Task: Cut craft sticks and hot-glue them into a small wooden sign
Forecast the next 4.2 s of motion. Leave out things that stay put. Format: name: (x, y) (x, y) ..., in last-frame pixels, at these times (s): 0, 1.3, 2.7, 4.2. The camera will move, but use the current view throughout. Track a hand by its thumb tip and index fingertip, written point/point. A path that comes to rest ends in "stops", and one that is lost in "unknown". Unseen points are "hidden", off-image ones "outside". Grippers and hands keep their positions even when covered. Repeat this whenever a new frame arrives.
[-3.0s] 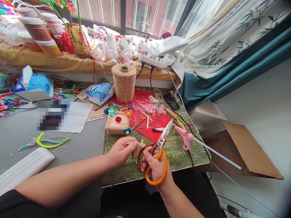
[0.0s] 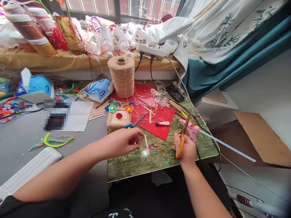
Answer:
orange-handled scissors: (183, 136) (174, 138) (171, 146) hidden
short cut craft stick: hidden hidden (151, 140) (142, 133)
left hand: (138, 145)/(143, 142) (146, 148)/(151, 147) (149, 138)/(147, 146) (135, 132)/(138, 145)
right hand: (174, 135)/(175, 140) (169, 137)/(173, 143) (159, 140)/(160, 144) unknown

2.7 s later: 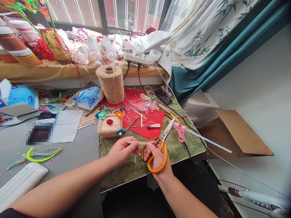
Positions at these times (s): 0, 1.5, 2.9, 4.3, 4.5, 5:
orange-handled scissors: (160, 147) hidden (138, 160) (140, 159) (140, 158) (156, 145)
short cut craft stick: (142, 143) (132, 137) (132, 136) (131, 136) (129, 137) (136, 150)
left hand: (139, 142)/(138, 150) (125, 137)/(129, 149) (126, 136)/(130, 148) (126, 137)/(130, 148) (126, 136)/(128, 149) (139, 155)/(134, 163)

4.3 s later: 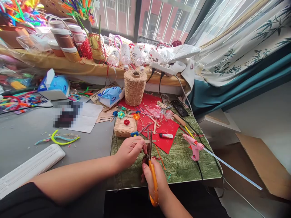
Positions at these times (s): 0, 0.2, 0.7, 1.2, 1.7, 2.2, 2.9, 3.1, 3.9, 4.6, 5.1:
orange-handled scissors: (151, 167) (152, 165) (171, 156) (172, 158) (157, 165) (151, 171) (152, 169) (152, 170) (153, 166) stops
short cut craft stick: (148, 141) (146, 141) (150, 156) (149, 152) (144, 143) stops
left hand: (144, 140)/(145, 153) (143, 140)/(143, 153) (153, 162)/(146, 169) (155, 158)/(149, 164) (143, 142)/(146, 154) (142, 142)/(145, 154) (143, 142)/(146, 153) (144, 142)/(147, 153) (145, 141)/(144, 154) (143, 142)/(139, 156) (144, 142)/(141, 157)
right hand: (141, 164)/(142, 167) (141, 161)/(144, 169) (157, 153)/(156, 153) (159, 152)/(159, 157) (149, 173)/(143, 163) (140, 179)/(140, 171) (142, 173)/(141, 168) (142, 173)/(140, 166) (143, 163)/(142, 168) (144, 163)/(145, 173) (143, 165)/(145, 171)

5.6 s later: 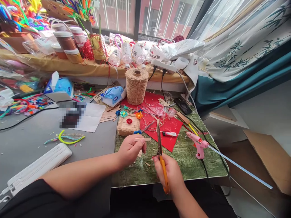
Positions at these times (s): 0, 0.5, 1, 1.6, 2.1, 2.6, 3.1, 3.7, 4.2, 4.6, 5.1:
orange-handled scissors: (161, 159) (177, 150) stops
short cut craft stick: (146, 140) (153, 191) (155, 168) (140, 147) (138, 143) (137, 144) (137, 144) hidden hidden hidden hidden
row of cut craft sticks: (139, 154) (139, 154) (139, 154) (140, 151) (138, 148) stops
left hand: (145, 140)/(144, 153) (151, 192)/(142, 190) (157, 171)/(151, 177) (136, 153)/(135, 150) (133, 153)/(136, 149) (134, 152)/(136, 150) (133, 150)/(134, 148) (133, 150)/(134, 149) (134, 150)/(137, 147) (133, 150)/(137, 148) (133, 151)/(136, 150)
right hand: (153, 158)/(156, 166) (179, 155)/(183, 154) (162, 173)/(158, 170) (150, 146)/(147, 146) (139, 154)/(139, 145) (139, 153)/(138, 147) (139, 153)/(139, 148) (139, 153)/(138, 148) (139, 153)/(138, 147) (140, 154)/(139, 154) (140, 154)/(138, 153)

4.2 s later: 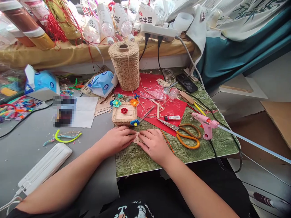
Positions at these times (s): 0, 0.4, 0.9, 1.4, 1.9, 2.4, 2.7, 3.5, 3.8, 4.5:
long wooden craft stick: (158, 110) (158, 110) (158, 110) (158, 110) (158, 110) (159, 110) (139, 151) (135, 147) stops
left hand: (133, 141)/(137, 137) (133, 141)/(137, 137) (132, 142)/(136, 141) stops
right hand: (139, 143)/(138, 137) (141, 144)/(139, 144) (140, 144)/(139, 143) (144, 141)/(141, 141) (159, 131)/(157, 128) (160, 115)/(159, 117) (140, 143)/(140, 140) (137, 150)/(135, 140) stops

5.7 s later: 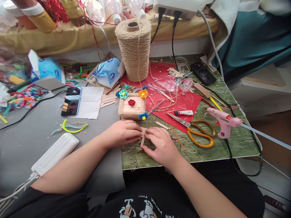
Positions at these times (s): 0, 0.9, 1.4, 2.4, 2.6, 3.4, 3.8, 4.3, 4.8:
short cut craft stick: (162, 125) (162, 125) (162, 125) (162, 125) (162, 125) (162, 125) (162, 125) (153, 124) (143, 126)
right hand: (143, 146)/(143, 136) (143, 146)/(144, 136) (143, 146)/(144, 137) (144, 146)/(143, 136) (143, 146)/(144, 135) (159, 135)/(156, 130) (147, 151)/(143, 150) (158, 135)/(153, 127) (151, 139)/(143, 129)

